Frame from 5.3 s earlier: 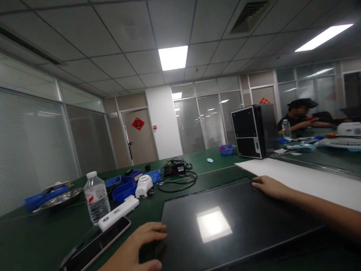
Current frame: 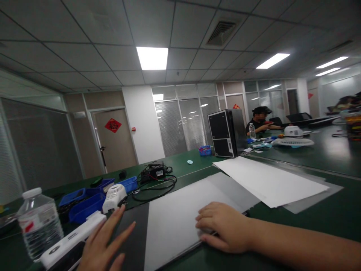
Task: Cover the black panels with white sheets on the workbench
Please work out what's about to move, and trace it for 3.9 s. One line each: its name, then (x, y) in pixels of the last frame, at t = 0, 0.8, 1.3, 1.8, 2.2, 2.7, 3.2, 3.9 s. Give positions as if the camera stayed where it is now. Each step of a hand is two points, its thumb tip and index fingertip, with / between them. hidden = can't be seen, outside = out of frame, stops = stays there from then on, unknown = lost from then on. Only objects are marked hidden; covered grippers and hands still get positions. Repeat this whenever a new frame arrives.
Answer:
translucent grey sheet: (197, 211) (181, 222) (184, 222) (184, 222) (184, 222) (184, 222) hidden hidden
opaque white sheet: (265, 180) (265, 180) (270, 179) (228, 190) (189, 199) (171, 226) (176, 223) (182, 222)
left hand: (123, 241)/(130, 224) (131, 253)/(133, 232) (130, 252)/(135, 235) (130, 251)/(138, 236) (128, 252)/(137, 237) (124, 245)/(127, 239) (129, 249)/(131, 235) outside/(141, 249)
right hand: (204, 240)/(201, 232) (204, 258)/(190, 230) (231, 185)/(231, 180) unknown

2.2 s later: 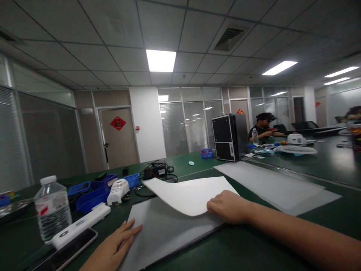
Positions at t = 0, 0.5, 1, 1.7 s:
opaque white sheet: (191, 194) (173, 215) (177, 215) (183, 215)
left hand: (133, 238)/(140, 226) (130, 231)/(131, 227) (133, 236)/(134, 224) outside/(145, 236)
right hand: (214, 209)/(213, 209) (217, 222)/(216, 220) (217, 198)/(215, 197) (243, 183)/(241, 183)

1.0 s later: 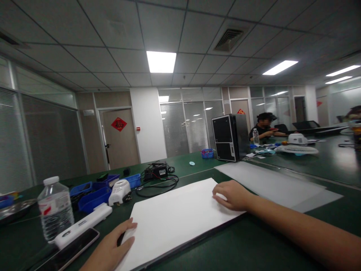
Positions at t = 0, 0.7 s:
left hand: (134, 236)/(135, 224) outside/(146, 236)
right hand: (218, 198)/(216, 197) (243, 183)/(242, 183)

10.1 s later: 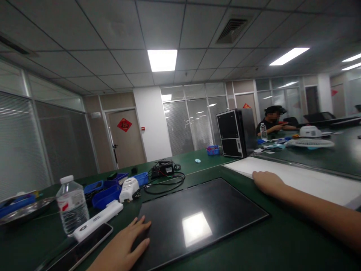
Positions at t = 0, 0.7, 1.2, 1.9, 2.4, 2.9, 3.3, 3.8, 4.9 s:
translucent grey sheet: (293, 181) (199, 211) (196, 217) (196, 217) hidden hidden hidden hidden hidden
opaque white sheet: hidden (304, 182) (304, 182) (304, 182) (304, 182) (304, 182) (304, 182) (295, 180) (192, 217)
translucent whitish sheet: hidden hidden hidden (276, 179) (193, 216) (190, 218) (193, 216) (193, 216) hidden
left hand: (148, 240)/(150, 223) (144, 236)/(146, 214) (143, 235)/(145, 224) (146, 233)/(151, 221) (145, 231)/(149, 214) (142, 235)/(148, 217) (144, 230)/(149, 217) (147, 240)/(151, 221) (145, 232)/(146, 218)
right hand: (258, 178)/(257, 180) (226, 237)/(207, 222) (239, 185)/(236, 175) (249, 175)/(247, 175) (226, 239)/(211, 225) (233, 244)/(213, 222) (236, 184)/(233, 174) (252, 179)/(254, 181) (229, 201)/(230, 204)

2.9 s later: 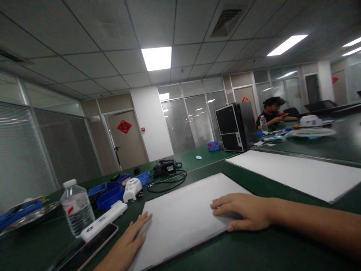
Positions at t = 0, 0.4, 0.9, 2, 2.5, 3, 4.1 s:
opaque white sheet: (293, 173) (293, 173) (291, 170) (193, 212) stops
translucent grey sheet: hidden hidden (357, 180) (357, 180) (298, 172) (277, 171) (194, 211)
right hand: (233, 236)/(213, 216) (236, 177)/(232, 168) (252, 172)/(254, 174) (229, 194)/(231, 198) (252, 173)/(256, 170) (249, 171)/(247, 171) (229, 194)/(233, 198)

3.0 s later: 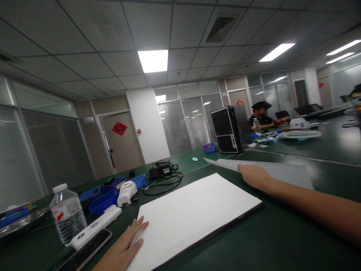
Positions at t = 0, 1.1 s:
translucent grey sheet: (268, 172) (188, 212)
right hand: (243, 172)/(241, 172) (224, 194)/(227, 199)

